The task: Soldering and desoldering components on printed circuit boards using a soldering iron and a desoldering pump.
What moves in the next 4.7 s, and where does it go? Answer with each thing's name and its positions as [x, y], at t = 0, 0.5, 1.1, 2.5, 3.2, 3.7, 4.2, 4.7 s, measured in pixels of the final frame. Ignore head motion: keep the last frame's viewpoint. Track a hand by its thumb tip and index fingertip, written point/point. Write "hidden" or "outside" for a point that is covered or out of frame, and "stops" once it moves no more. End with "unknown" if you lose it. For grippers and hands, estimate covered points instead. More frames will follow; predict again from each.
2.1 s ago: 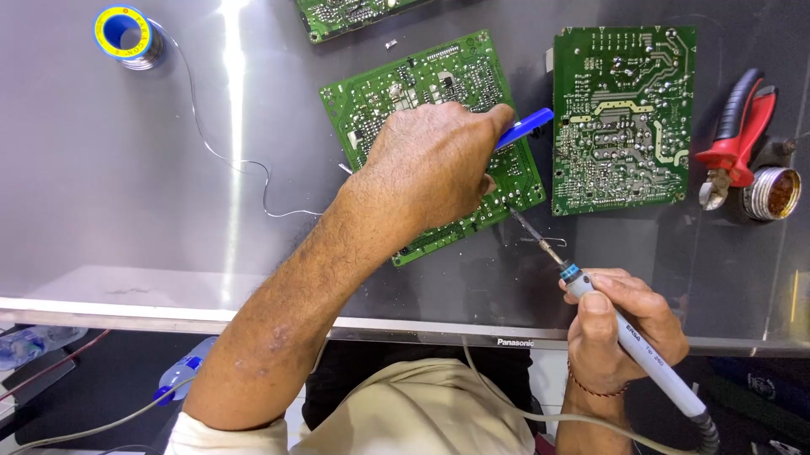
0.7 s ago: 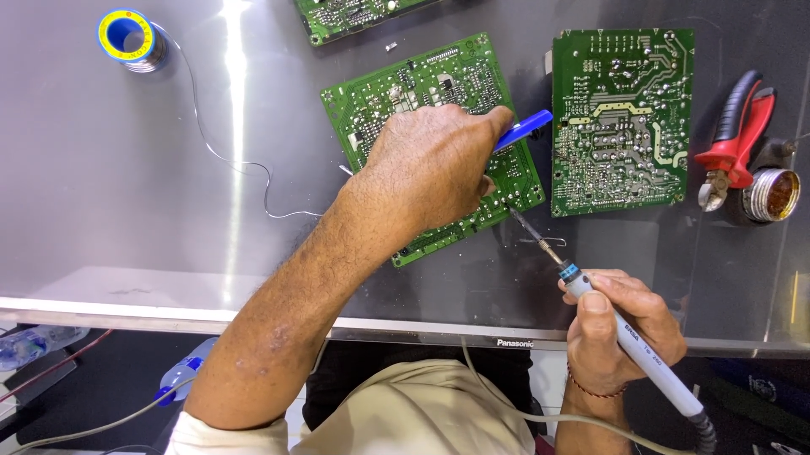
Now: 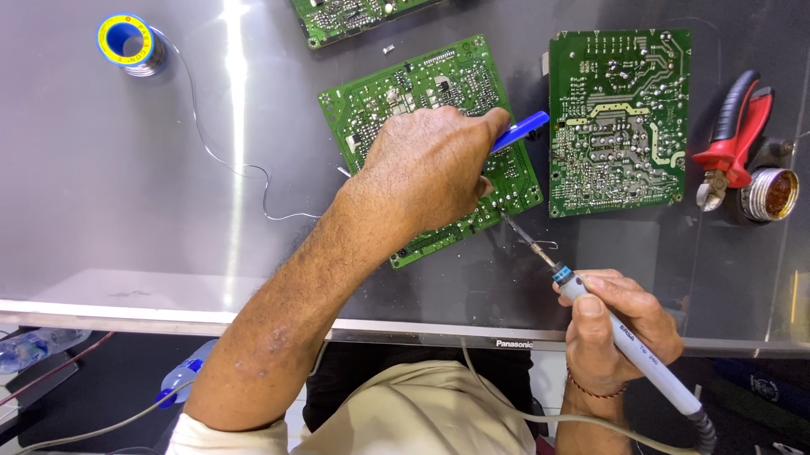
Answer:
grey soldering iron: [605, 317] [605, 318] [602, 310] [598, 310] [607, 309] [619, 311] [620, 313] [654, 280]
left hand: [477, 185]/[482, 142] [480, 184]/[486, 138] [463, 170]/[483, 141] [470, 173]/[484, 141] [464, 173]/[483, 142] [468, 172]/[484, 141] [470, 173]/[485, 139] [485, 182]/[487, 147]
right hand: [588, 296]/[590, 287] [586, 297]/[590, 288] [585, 288]/[591, 279] [578, 292]/[587, 281] [591, 289]/[595, 280] [604, 293]/[608, 284] [603, 295]/[605, 285] [644, 264]/[649, 280]

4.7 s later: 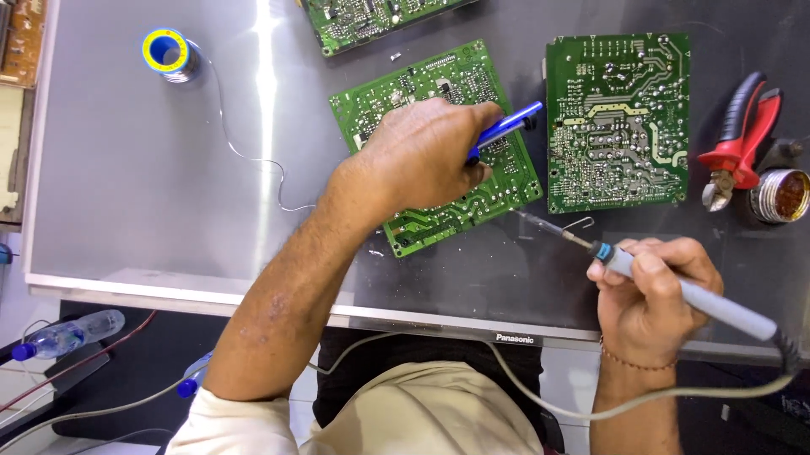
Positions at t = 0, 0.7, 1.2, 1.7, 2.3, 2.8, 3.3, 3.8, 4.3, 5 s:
grey soldering iron: [649, 273] [677, 183] [657, 206] [643, 209] [640, 210] [640, 210] [640, 207] [636, 213] stops
blue and silver desoldering pump: [483, 138] [458, 81] [472, 86] [484, 95] [485, 95] stops
left hand: [483, 177]/[485, 144] [515, 58]/[510, 24] [518, 77]/[509, 22] [530, 98]/[523, 31] [529, 101]/[524, 27] stops
right hand: [640, 257]/[644, 272] [647, 169]/[641, 165] [638, 198]/[629, 187] [627, 203]/[619, 186] [618, 210]/[616, 193] [616, 198]/[618, 188] [620, 196]/[618, 187] [616, 205]/[616, 192] [610, 195]/[608, 191] [614, 199]/[612, 191]

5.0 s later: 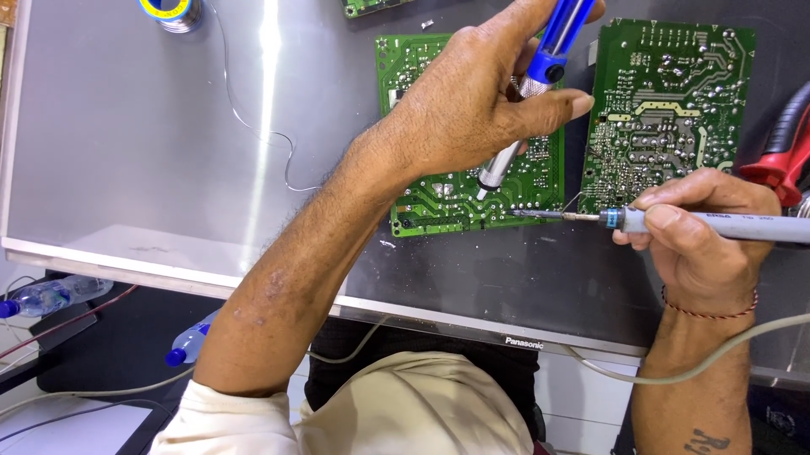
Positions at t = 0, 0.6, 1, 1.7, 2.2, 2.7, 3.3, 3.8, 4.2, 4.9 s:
grey soldering iron: [676, 222] [678, 241] [668, 308] [627, 311] [628, 309] [630, 316] [628, 315] [628, 317] [629, 315] [642, 308]
left hand: [585, 99]/[592, 0] [580, 101]/outside [576, 97]/[586, 0] [588, 89]/[583, 1] [595, 98]/outside [598, 99]/outside [596, 98]/outside [593, 99]/outside [593, 98]/outside [588, 91]/outside
right hand: [657, 209]/[654, 200] [647, 236]/[653, 217] [662, 291]/[658, 285] [618, 291]/[616, 289] [622, 292]/[623, 293] [626, 299]/[629, 301] [621, 296]/[626, 300] [619, 297]/[626, 301] [621, 296]/[624, 300] [639, 289]/[635, 292]

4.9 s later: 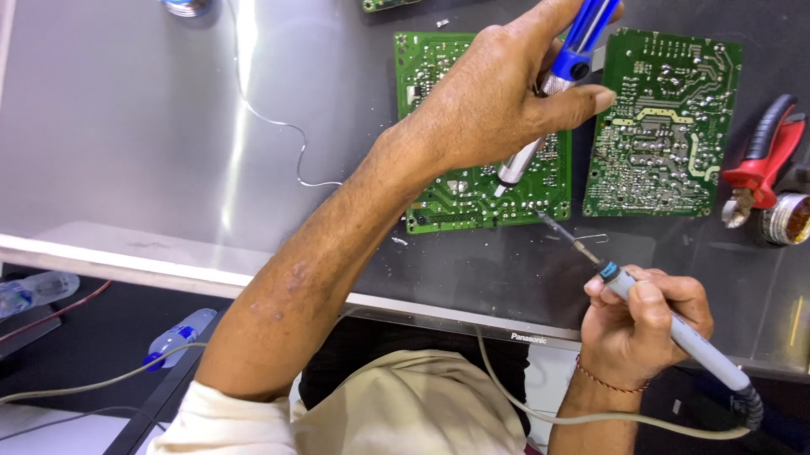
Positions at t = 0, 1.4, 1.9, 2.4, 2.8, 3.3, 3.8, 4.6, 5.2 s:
blue and silver desoldering pump: [562, 78] [228, 181] [208, 176] [216, 161] stops
solder spool with yellow and blue label: [186, 5] [186, 5] [186, 5] [186, 5] [186, 5] [186, 5] [186, 5] [252, 21] [261, 21]
thin silver solder wire: [278, 123] [278, 123] [278, 123] [278, 123] [257, 104] [237, 77] [387, 69] [378, 105] [387, 92]
left hand: [608, 96]/outside [284, 194]/[293, 147] [280, 203]/[280, 170] [300, 190]/[279, 132] [401, 190]/[384, 140] [361, 116]/[354, 124] [474, 127]/[465, 128] [503, 202]/[500, 204] [525, 179]/[513, 188]
right hand: [643, 285]/[638, 289] [645, 290]/[642, 290] [648, 293]/[648, 294] [659, 292]/[653, 287] [656, 295]/[656, 287] [655, 287]/[654, 283] [650, 286]/[648, 287] [649, 292]/[644, 289] [650, 296]/[647, 297]

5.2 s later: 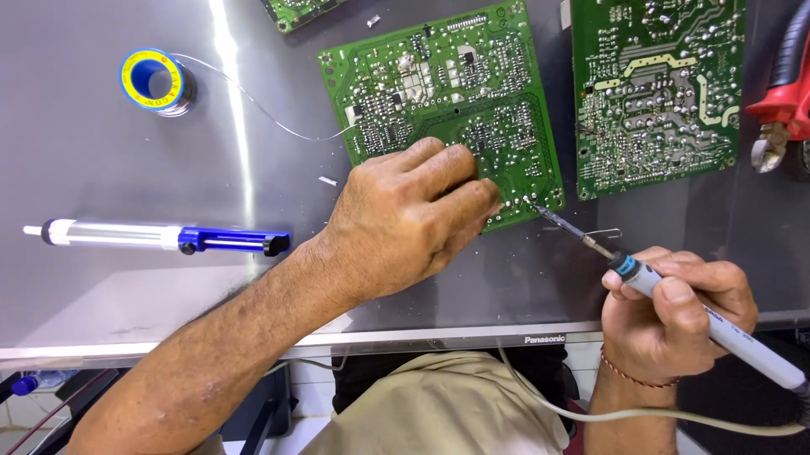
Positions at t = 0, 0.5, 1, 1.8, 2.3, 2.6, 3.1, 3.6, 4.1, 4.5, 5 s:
grey soldering iron: [672, 296] [665, 294] [662, 294] [663, 294] [664, 294] [666, 294] [665, 294] [663, 295] [657, 293] stops
left hand: [490, 190]/[480, 201] [496, 188]/[476, 201] [494, 188]/[476, 200] [497, 188]/[476, 199] [495, 183]/[478, 199] [500, 186]/[477, 199] [496, 182]/[482, 194] [493, 183]/[476, 199] [491, 186]/[473, 201] [489, 188]/[477, 199] [475, 172]/[465, 173]
right hand: [669, 280]/[666, 280] [655, 280]/[656, 274] [653, 279]/[652, 272] [653, 279]/[652, 272] [655, 280]/[656, 271] [654, 277]/[653, 270] [654, 277]/[654, 273] [656, 277]/[654, 271] [644, 274]/[646, 268] stops

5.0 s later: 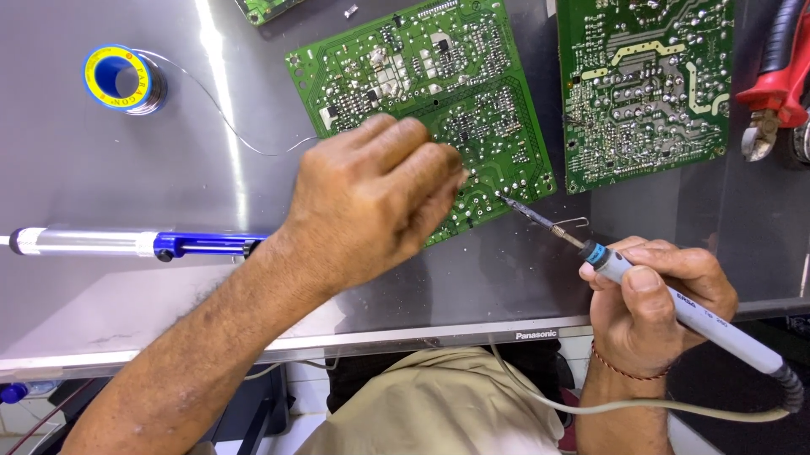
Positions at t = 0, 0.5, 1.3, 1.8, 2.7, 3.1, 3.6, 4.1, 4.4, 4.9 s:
blue and silver desoldering pump: [140, 244] [140, 244] [140, 244] [140, 244] [140, 244] [144, 260] [111, 329] hidden hidden hidden
thin silver solder wire: [268, 149] [205, 147] [215, 169] [255, 149] [224, 227] stops
left hand: [458, 169]/[448, 169] [382, 101]/[359, 123] [391, 111]/[368, 125] [317, 150]/[280, 147] [193, 267]/[207, 214] [198, 267]/[168, 215] [156, 329]/[136, 286] unknown
right hand: [632, 267]/[634, 264] [649, 271]/[644, 268] [643, 269]/[640, 267] [635, 266]/[635, 262] [636, 266]/[637, 254] [637, 264]/[637, 253] [634, 267]/[635, 255] [639, 265]/[639, 258] stops

